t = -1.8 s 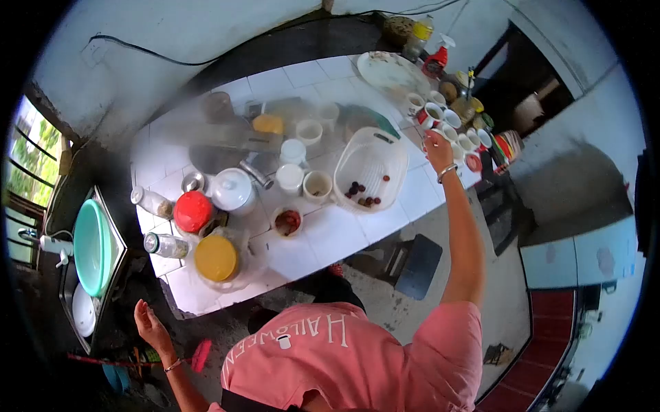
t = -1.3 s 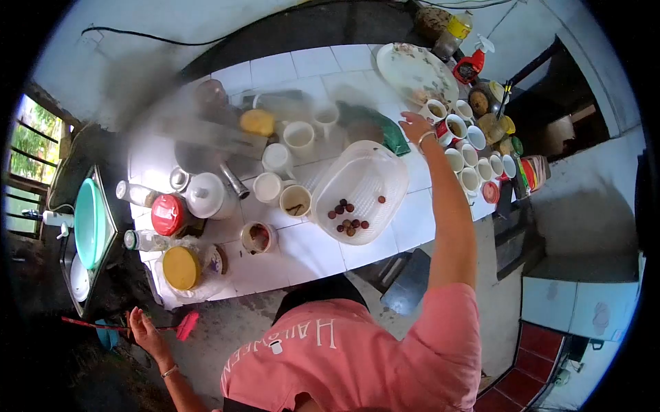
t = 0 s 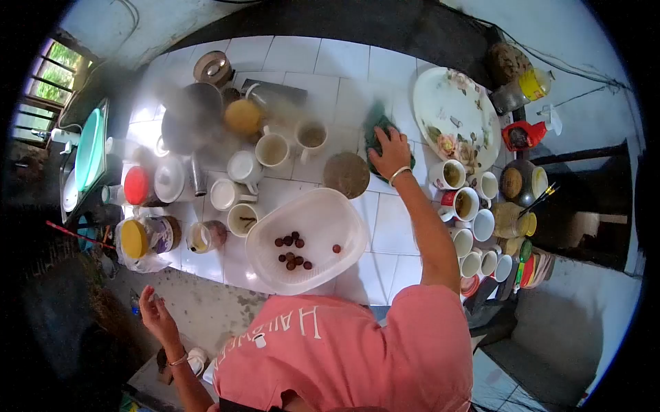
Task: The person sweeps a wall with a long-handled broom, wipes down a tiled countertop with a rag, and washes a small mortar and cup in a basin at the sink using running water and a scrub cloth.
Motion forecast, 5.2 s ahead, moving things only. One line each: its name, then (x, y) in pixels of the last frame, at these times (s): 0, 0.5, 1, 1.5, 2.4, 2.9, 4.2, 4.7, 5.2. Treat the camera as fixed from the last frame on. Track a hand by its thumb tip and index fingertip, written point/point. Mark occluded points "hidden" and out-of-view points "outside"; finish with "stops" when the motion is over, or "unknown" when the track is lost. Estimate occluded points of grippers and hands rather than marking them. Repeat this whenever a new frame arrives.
green cleaning rag: (384, 144) (404, 72) (347, 44) (381, 79) (240, 55) (321, 97) (383, 126) (383, 222) (386, 272)
white plastic colander with small fruits: (306, 241) (306, 241) (303, 242) (267, 267) (229, 285) (226, 284) (226, 281) (219, 284) (217, 285)
left hand: (155, 299)/(148, 287) (213, 274)/(209, 259) (259, 266)/(253, 255) (225, 285)/(224, 274) (197, 309)/(199, 304) (195, 305)/(196, 299) (191, 294)/(191, 285) (186, 294)/(189, 291) (184, 296)/(188, 291)
right hand: (374, 150)/(379, 129) (411, 63)/(414, 55) (345, 56)/(344, 46) (390, 82)/(391, 73) (257, 60)/(247, 62) (347, 102)/(333, 105) (405, 132)/(389, 117) (389, 233)/(378, 220) (392, 280)/(391, 267)

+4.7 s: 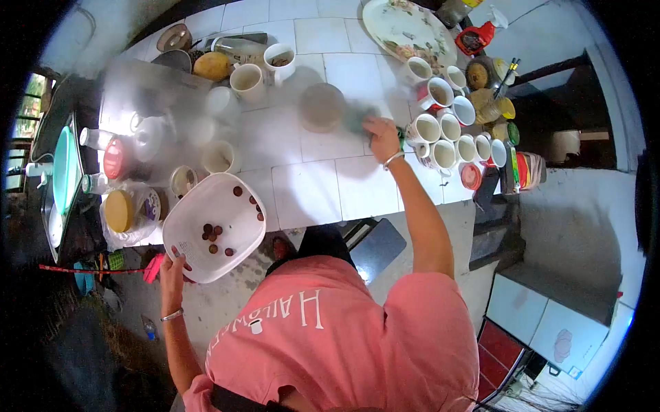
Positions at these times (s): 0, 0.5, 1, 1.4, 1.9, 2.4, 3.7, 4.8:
green cleaning rag: (367, 123) (385, 164) (430, 203) (438, 190) (350, 166) (348, 130) (296, 132) (289, 189)
white plastic colander with small fruits: (214, 227) (213, 230) (213, 231) (213, 230) (210, 232) (206, 239) stops
small beige mortar: (322, 107) (322, 107) (322, 107) (322, 107) (322, 107) (322, 107) (204, 206) (181, 336)
left hand: (181, 254)/(184, 252) (180, 259)/(183, 255) (180, 258)/(183, 255) (180, 258)/(183, 255) (177, 260)/(181, 258) (233, 202)/(206, 170) (217, 225)/(158, 189) (196, 360)/(149, 357)
right hand: (376, 135)/(361, 123) (395, 178)/(390, 161) (449, 208)/(447, 196) (446, 196)/(446, 182) (358, 173)/(357, 157) (353, 124)/(356, 106) (297, 134)/(282, 128) (293, 211)/(283, 205)

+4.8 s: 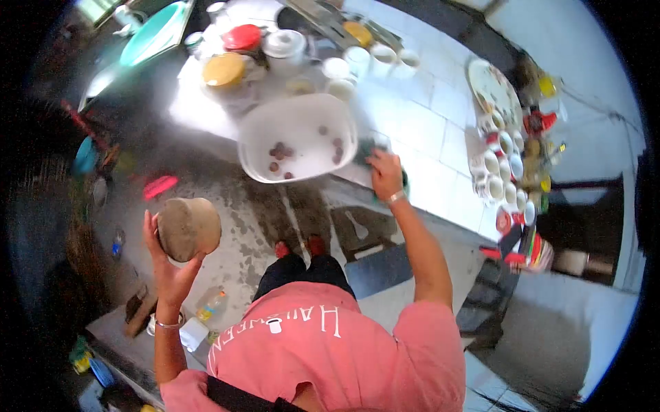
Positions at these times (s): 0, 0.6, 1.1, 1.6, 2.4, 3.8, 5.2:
green cleaning rag: (371, 157) (326, 265) (123, 117) (125, 37) (113, 31) stops
small beige mortar: (189, 228) (99, 228) (77, 153) (92, 71) (145, 33) (148, 34) (153, 33)
left hand: (200, 254)/(148, 213) (99, 243)/(69, 226) (72, 164)/(53, 149) (84, 78)/(72, 64) (121, 31)/(124, 33) (131, 32)/(139, 28) (135, 24)/(141, 23)
right hand: (376, 170)/(370, 160) (338, 249)/(334, 244) (134, 113)/(128, 105) (126, 27)/(130, 23) (136, 19)/(139, 22) (138, 28)/(145, 21) (142, 18)/(147, 22)

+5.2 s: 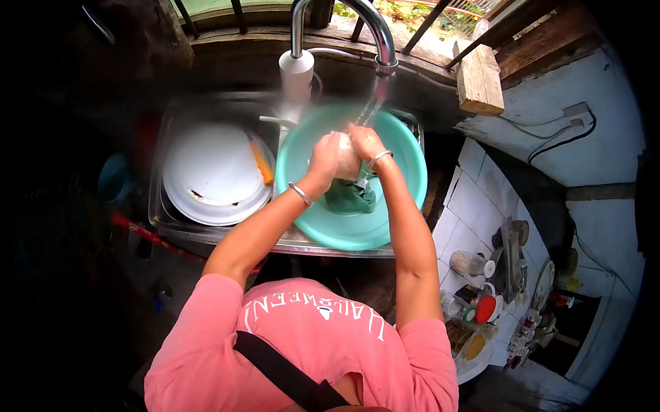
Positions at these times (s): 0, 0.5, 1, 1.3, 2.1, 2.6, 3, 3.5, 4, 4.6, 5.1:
green cleaning rag: (351, 195) (351, 195) (351, 195) (351, 195) (351, 195) (346, 189) (365, 179) (376, 169) (361, 173) (359, 166) (359, 179)
small beige mortar: (346, 157) (347, 146) (341, 135) (351, 159) (343, 173) (337, 148) (332, 145) (357, 179) (340, 153) (333, 152) (323, 161)
left hand: (334, 134)/(344, 139) (328, 125)/(342, 128) (325, 123)/(339, 125) (342, 145)/(346, 150) (333, 130)/(339, 153) (325, 133)/(326, 147) (330, 148)/(329, 152) (349, 167)/(350, 170) (319, 144)/(328, 140) (307, 147)/(324, 143) (301, 143)/(321, 145)
right hand: (348, 126)/(347, 133) (337, 157)/(337, 135) (362, 126)/(365, 115) (345, 133)/(347, 134) (360, 145)/(354, 155) (344, 185)/(355, 159) (367, 178)/(372, 165) (363, 131)/(359, 134) (377, 153)/(366, 149) (361, 158)/(379, 147) (366, 180)/(371, 163)

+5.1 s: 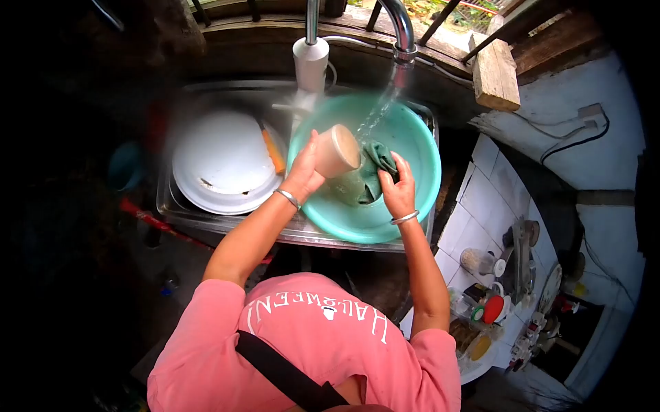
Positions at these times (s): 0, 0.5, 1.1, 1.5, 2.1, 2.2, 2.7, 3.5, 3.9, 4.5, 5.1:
green cleaning rag: (372, 170) (369, 156) (383, 177) stops
small beige mortar: (336, 151) (355, 163) (379, 157) (388, 182) (377, 165) (380, 175) (356, 168) hidden hidden hidden hidden
left hand: (314, 132)/(334, 134) (333, 138)/(350, 142) (327, 130)/(354, 138) (339, 147)/(352, 148) (342, 138)/(349, 137) (348, 140)/(355, 140) (334, 139)/(337, 140) (383, 347)/(381, 344) (386, 368)/(384, 366) (361, 405)/(359, 404) outside
right hand: (380, 172)/(385, 154) (368, 132)/(373, 125) (376, 154)/(376, 143) (383, 158)/(380, 147) (430, 267)/(432, 260) (434, 305)/(435, 300) (363, 376)/(362, 373) (265, 396)/(260, 394) (273, 392)/(268, 389) (240, 405)/(238, 401) outside

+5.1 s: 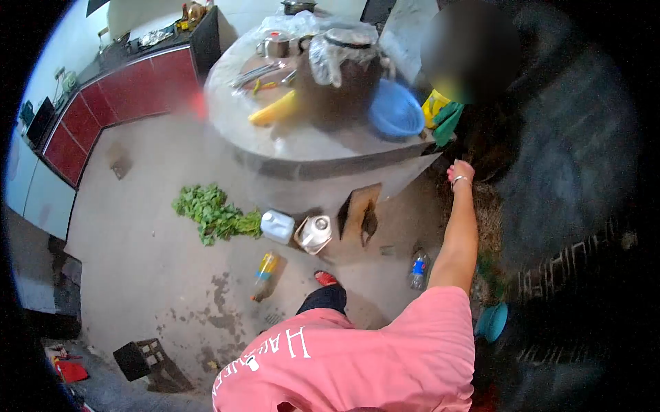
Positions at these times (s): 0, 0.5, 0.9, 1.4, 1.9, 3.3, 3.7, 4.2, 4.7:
left hand: (194, 344)/(198, 346) (220, 369)/(227, 367) outside outside outside outside outside outside outside
right hand: (456, 159)/(454, 161) (453, 80)/(450, 86) (447, 81)/(446, 88) (397, 72)/(398, 82) (276, 163)/(285, 177) unknown

